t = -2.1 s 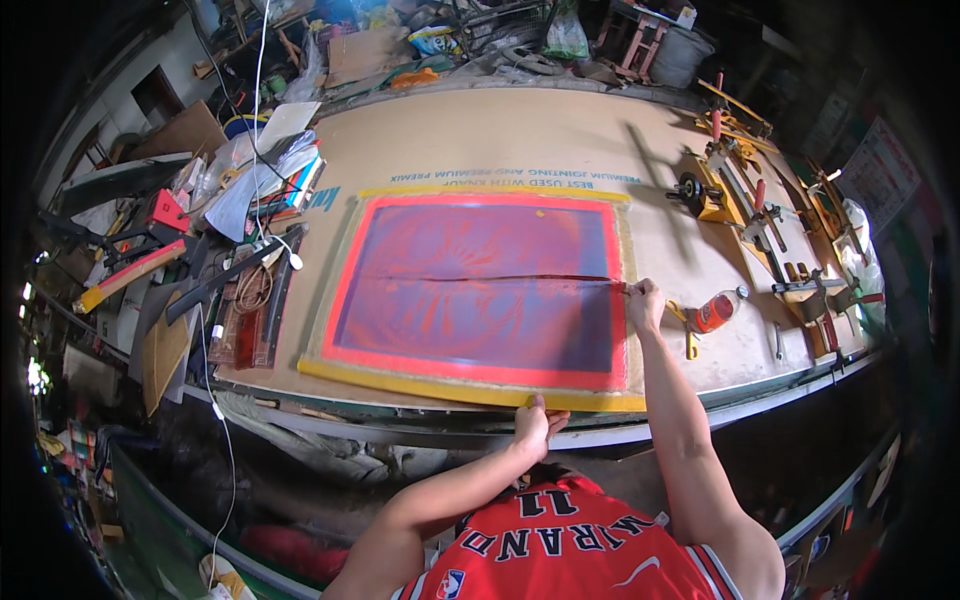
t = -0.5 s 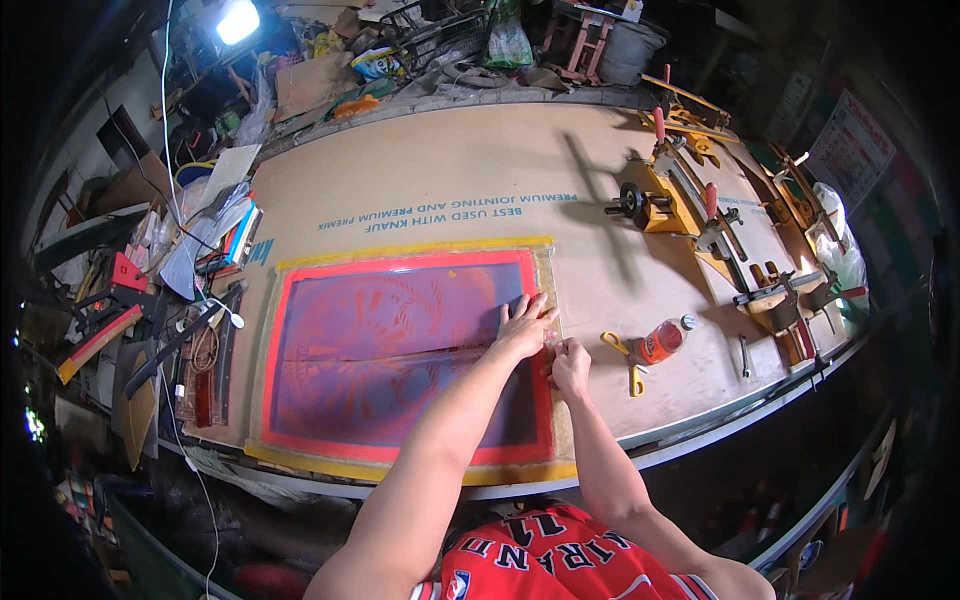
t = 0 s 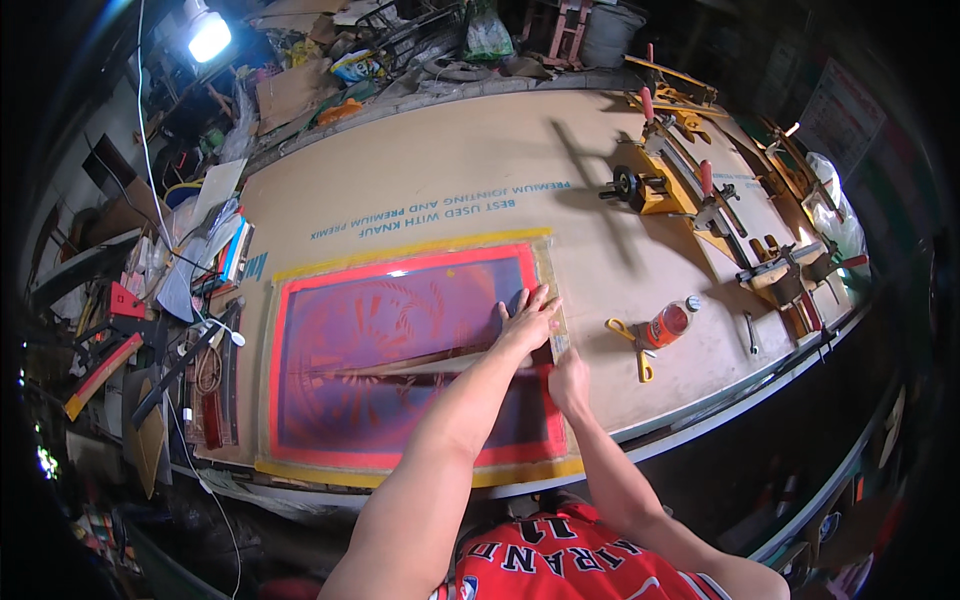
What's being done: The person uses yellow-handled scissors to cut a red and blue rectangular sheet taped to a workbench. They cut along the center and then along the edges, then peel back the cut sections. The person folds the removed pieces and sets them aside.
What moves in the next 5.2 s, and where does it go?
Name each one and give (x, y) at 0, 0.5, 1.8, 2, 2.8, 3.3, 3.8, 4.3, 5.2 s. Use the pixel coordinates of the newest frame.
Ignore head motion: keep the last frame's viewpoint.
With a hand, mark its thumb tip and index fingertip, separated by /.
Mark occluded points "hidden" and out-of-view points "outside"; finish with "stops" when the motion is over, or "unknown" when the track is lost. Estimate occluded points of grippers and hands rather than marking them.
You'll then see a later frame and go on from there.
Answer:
wooden screen frame with yellow tape: (413, 364) (412, 366) (411, 365) (411, 363) (415, 363) (417, 362) (415, 365) (414, 356) (410, 345)
red and blue mesh sheet: (405, 355) (403, 361) (404, 353) (408, 351) (409, 377) (411, 415) (420, 405) (407, 411) (401, 417)
left hand: (555, 326)/(558, 301) (557, 332)/(556, 303) (574, 331)/(559, 298) (572, 330)/(559, 298) (573, 354)/(571, 325) (575, 358)/(570, 319) (583, 363)/(562, 324) (573, 348)/(565, 316) (556, 321)/(552, 297)
right hand: (564, 364)/(561, 361) (559, 370)/(562, 361) (564, 349)/(561, 357) (567, 362)/(564, 368) (575, 400)/(568, 391) (564, 439)/(561, 437) (567, 474)/(572, 438) (572, 407)/(569, 401) (555, 437)/(546, 428)

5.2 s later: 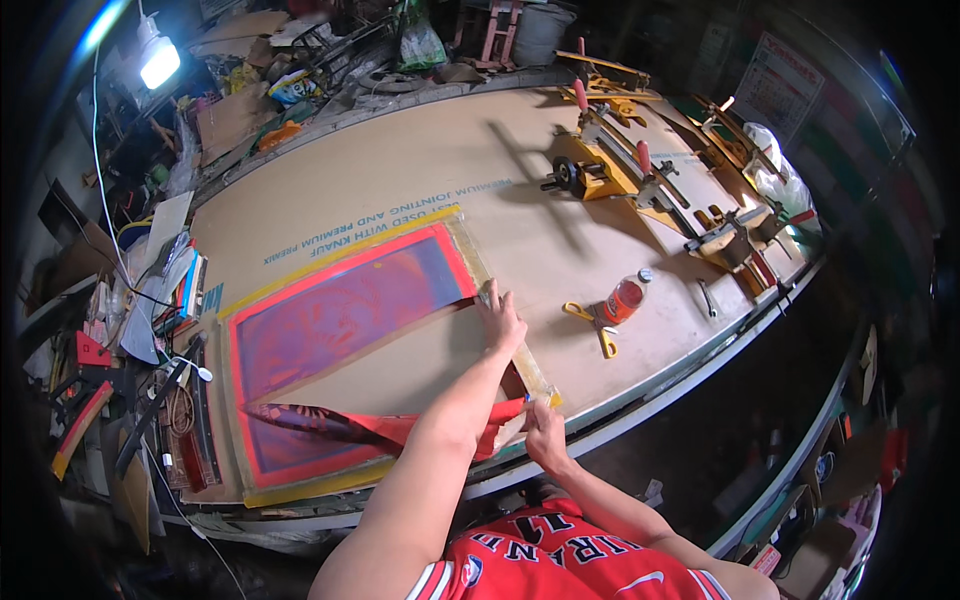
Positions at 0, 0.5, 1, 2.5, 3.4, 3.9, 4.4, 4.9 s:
red and blue mesh sheet: (378, 427) (392, 431) (388, 427) (389, 429) (398, 427) stops
left hand: (515, 314)/(508, 292) (533, 344)/(503, 313) (529, 340)/(502, 310) (526, 339)/(503, 311) (551, 393)/(554, 381) (549, 390)/(552, 386) (552, 395)/(556, 392) (549, 399)/(553, 397)
right hand: (532, 425)/(522, 417) (546, 403)/(543, 387) (555, 392)/(553, 386) (555, 393)/(554, 386) (563, 401)/(565, 390) (560, 393)/(561, 388) (559, 402)/(562, 399) (555, 409)/(563, 401)

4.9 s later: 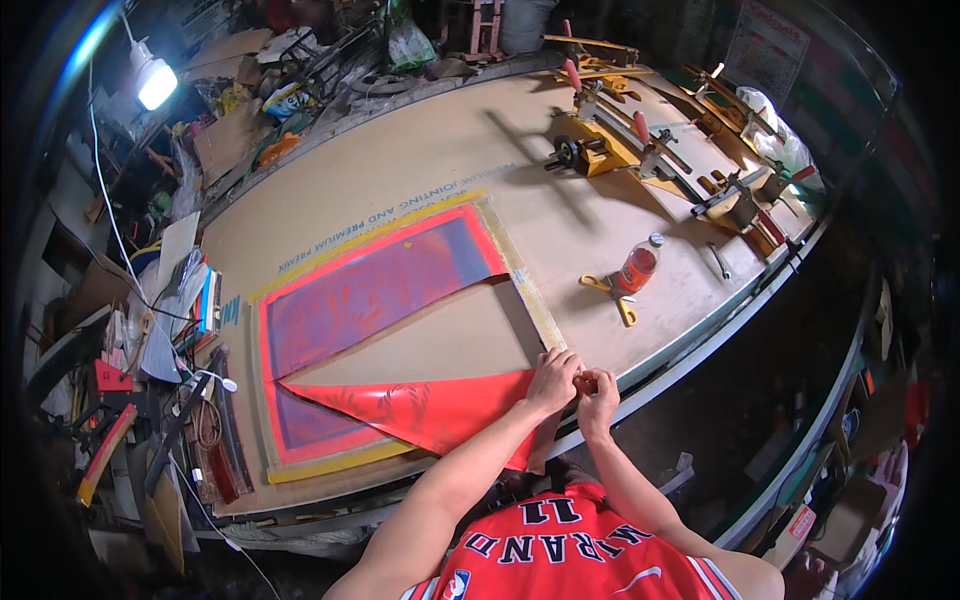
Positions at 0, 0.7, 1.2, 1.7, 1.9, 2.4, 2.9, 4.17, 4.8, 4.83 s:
wooden screen frame with yellow tape: (405, 342) (403, 336) (403, 338) (408, 322) (409, 319) (411, 308) (413, 291) (389, 382) (398, 410) (397, 407)
red and blue mesh sheet: (423, 409) (422, 410) (430, 389) (433, 381) (433, 383) (437, 374) (444, 336) (448, 423) stops
left hand: (573, 373)/(577, 370) (577, 379)/(578, 374) (576, 378)/(580, 370) (584, 328)/(583, 328) (583, 326)/(582, 327) (584, 332)/(585, 334) (520, 324)/(517, 318) (522, 383)/(482, 380) (509, 284)/(503, 275) (509, 283)/(507, 275)
right hand: (580, 382)/(587, 374) (577, 382)/(583, 378) (588, 382)/(590, 375) (590, 341)/(591, 331) (586, 337)/(589, 330) (587, 340)/(590, 337) (588, 347)/(597, 336) (534, 251)/(533, 247) (520, 284)/(519, 277) (521, 284)/(520, 276)

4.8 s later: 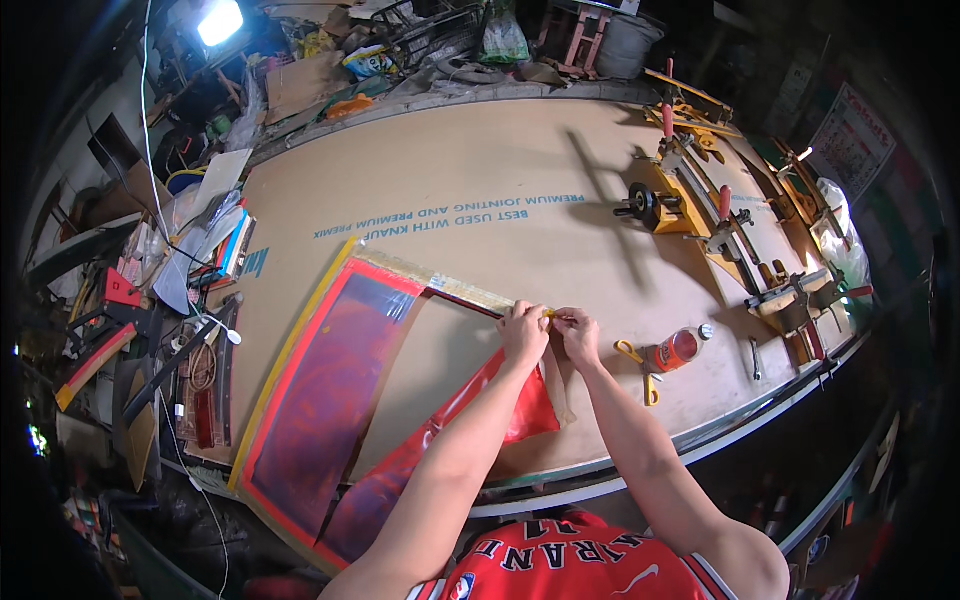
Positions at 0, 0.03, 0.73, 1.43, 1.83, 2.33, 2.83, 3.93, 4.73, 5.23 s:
red and blue mesh sheet: (435, 435) (435, 433) (412, 457) (403, 462) (401, 459) (402, 462) (401, 462) (374, 457) (370, 444) (374, 441)
left hand: (545, 317)/(542, 307) (546, 316)/(546, 308) (547, 316)/(551, 314) (544, 312)/(548, 305) (542, 315)/(546, 306) (542, 313)/(544, 310) (529, 304)/(534, 299) (518, 317)/(529, 298) (510, 322)/(531, 298) (520, 315)/(530, 296)

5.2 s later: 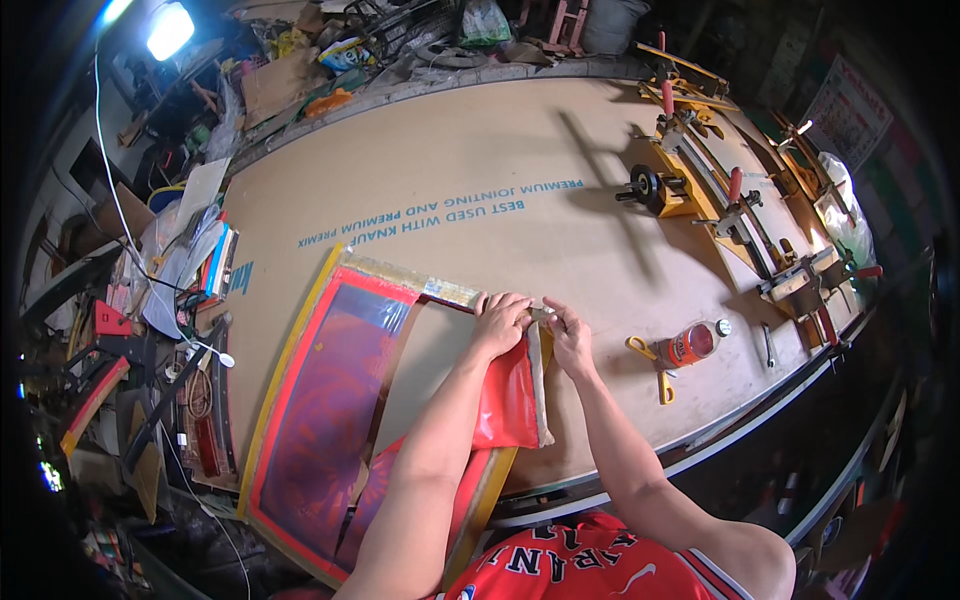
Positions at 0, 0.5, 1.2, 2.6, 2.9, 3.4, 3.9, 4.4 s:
red and blue mesh sheet: (381, 465) (381, 455) (391, 443) (405, 425) (414, 429) (427, 430) stops
left hand: (523, 320)/(531, 300) (517, 330)/(531, 306) (527, 323)/(529, 312) (525, 287)/(523, 289) (559, 330)/(556, 320) (556, 334)/(555, 331) (558, 334)/(558, 333) (557, 320)/(554, 325)
right hand: (555, 315)/(546, 318) (548, 315)/(540, 323) (552, 325)/(544, 328) (569, 313)/(560, 313) (574, 317)/(564, 316) (576, 331)/(575, 335) (576, 324)/(572, 320) (531, 293)/(544, 297)

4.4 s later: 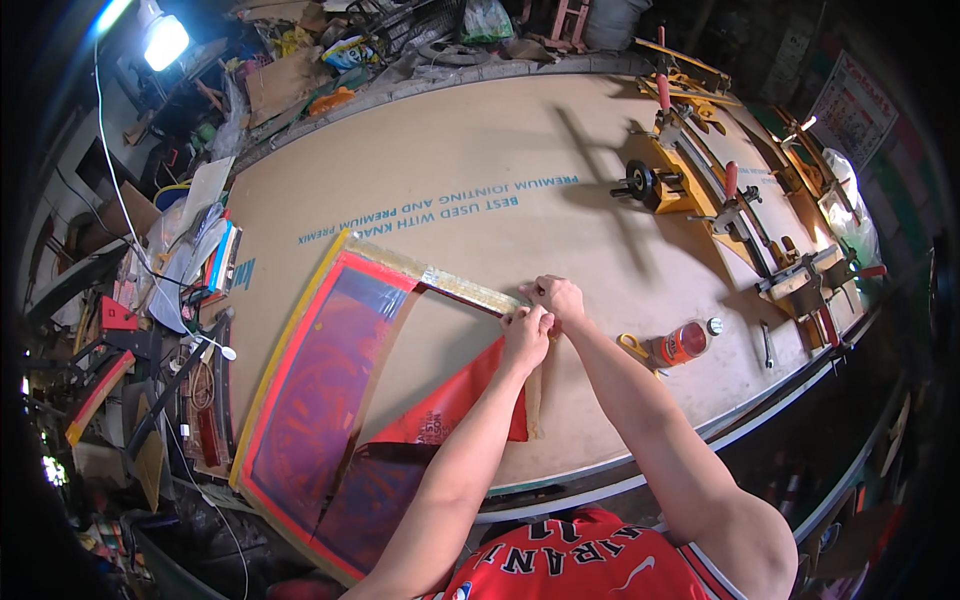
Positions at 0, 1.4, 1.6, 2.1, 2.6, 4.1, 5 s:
wooden screen frame with yellow tape: (384, 402) (388, 423) (388, 428) (380, 423) (382, 418) (387, 407) (410, 352)
red and blue mesh sheet: (420, 429) (423, 427) (426, 422) (405, 444) (409, 422) (408, 466) (431, 412)
left hand: (549, 315)/(546, 320) (534, 360)/(536, 359) (509, 440)/(510, 438) (496, 476)/(477, 445) (486, 409)/(488, 400) (474, 493)/(473, 471) (525, 419)/(514, 422)
right hand: (524, 288)/(538, 292) (506, 286)/(525, 296) (509, 285)/(525, 296) (530, 303)/(565, 285) (504, 342)/(531, 318) (491, 382)/(526, 351) (519, 297)/(542, 280)

